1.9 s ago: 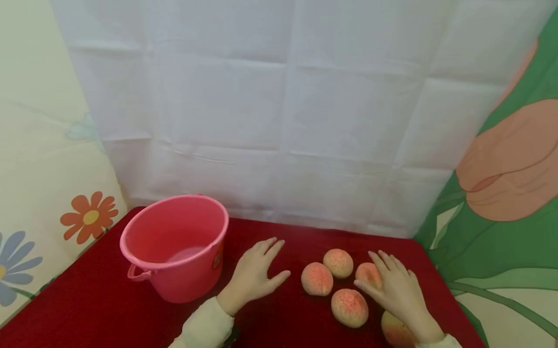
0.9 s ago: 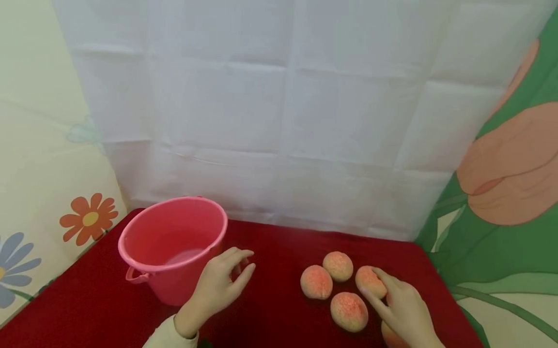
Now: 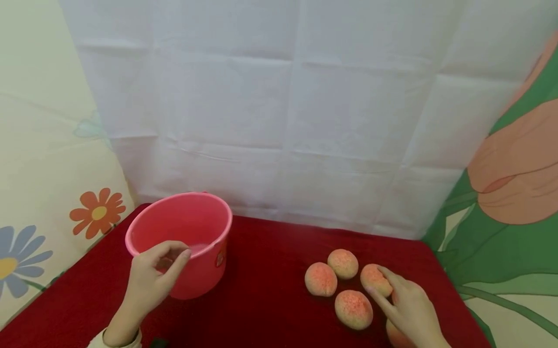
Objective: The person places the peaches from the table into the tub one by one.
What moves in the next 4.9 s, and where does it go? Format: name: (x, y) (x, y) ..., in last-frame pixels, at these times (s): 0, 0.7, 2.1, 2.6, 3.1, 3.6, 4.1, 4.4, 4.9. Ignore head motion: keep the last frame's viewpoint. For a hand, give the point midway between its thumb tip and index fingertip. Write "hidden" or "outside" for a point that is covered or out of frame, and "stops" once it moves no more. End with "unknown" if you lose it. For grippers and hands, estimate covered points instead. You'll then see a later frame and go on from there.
pink and yellow peach: (399, 332) (399, 332) (399, 332) (402, 333) (401, 324) (401, 315) (399, 292) (395, 279) (391, 255)
left hand: (188, 255) (131, 246) (139, 250) stops
right hand: (375, 279) (375, 278) (384, 320) (394, 337) unknown

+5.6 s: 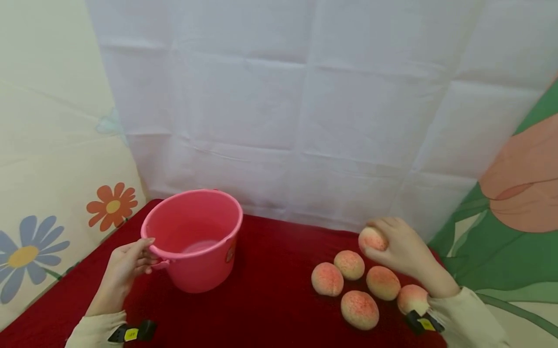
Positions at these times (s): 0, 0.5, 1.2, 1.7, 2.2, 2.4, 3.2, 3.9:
pink and yellow peach: (374, 242) (357, 237) (331, 227) (315, 222) (303, 213) (298, 210) (273, 200) (241, 200)
right hand: (368, 239) (352, 233) (325, 225) (308, 221) (297, 213) (292, 211) (266, 200) (233, 202)

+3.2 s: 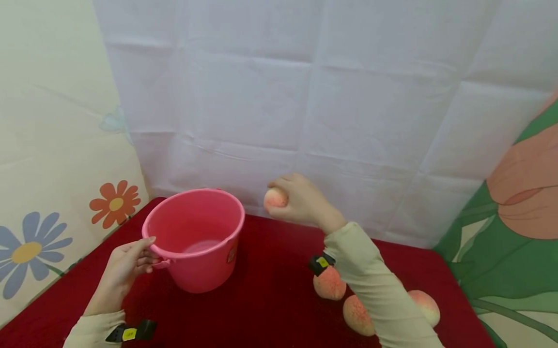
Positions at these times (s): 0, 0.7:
pink and yellow peach: (277, 201) (245, 201)
right hand: (270, 200) (237, 202)

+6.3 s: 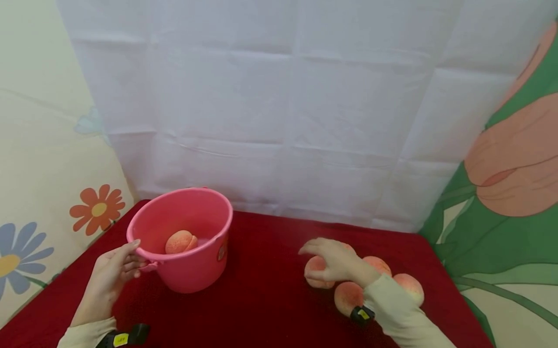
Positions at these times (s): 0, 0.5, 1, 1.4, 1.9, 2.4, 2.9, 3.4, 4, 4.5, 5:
right hand: (305, 267) (322, 269) (337, 270) (351, 271) (366, 275) (386, 277) (399, 280) (399, 285) (398, 290) (401, 291) (407, 287)

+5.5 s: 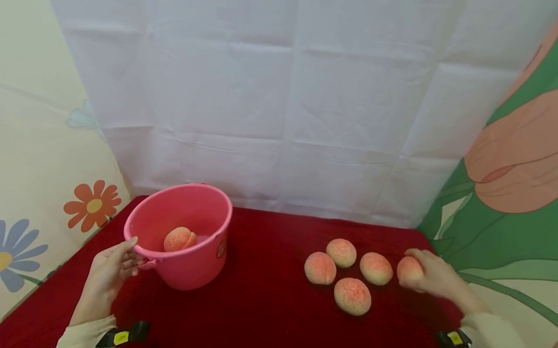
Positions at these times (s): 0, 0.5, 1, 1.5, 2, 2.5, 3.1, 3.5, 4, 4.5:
pink and yellow peach: (412, 273) (413, 263) (413, 251) (414, 232) (410, 222) (400, 209) (390, 203) (377, 198) (359, 195) (348, 191)
right hand: (408, 271) (410, 261) (409, 249) (411, 230) (404, 220) (396, 206) (383, 200) (372, 196) (354, 194) (342, 190)

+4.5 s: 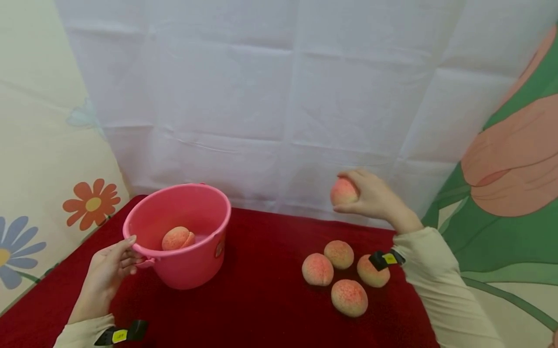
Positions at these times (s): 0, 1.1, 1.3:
pink and yellow peach: (345, 193) (319, 191) (314, 192)
right hand: (340, 192) (313, 190) (308, 191)

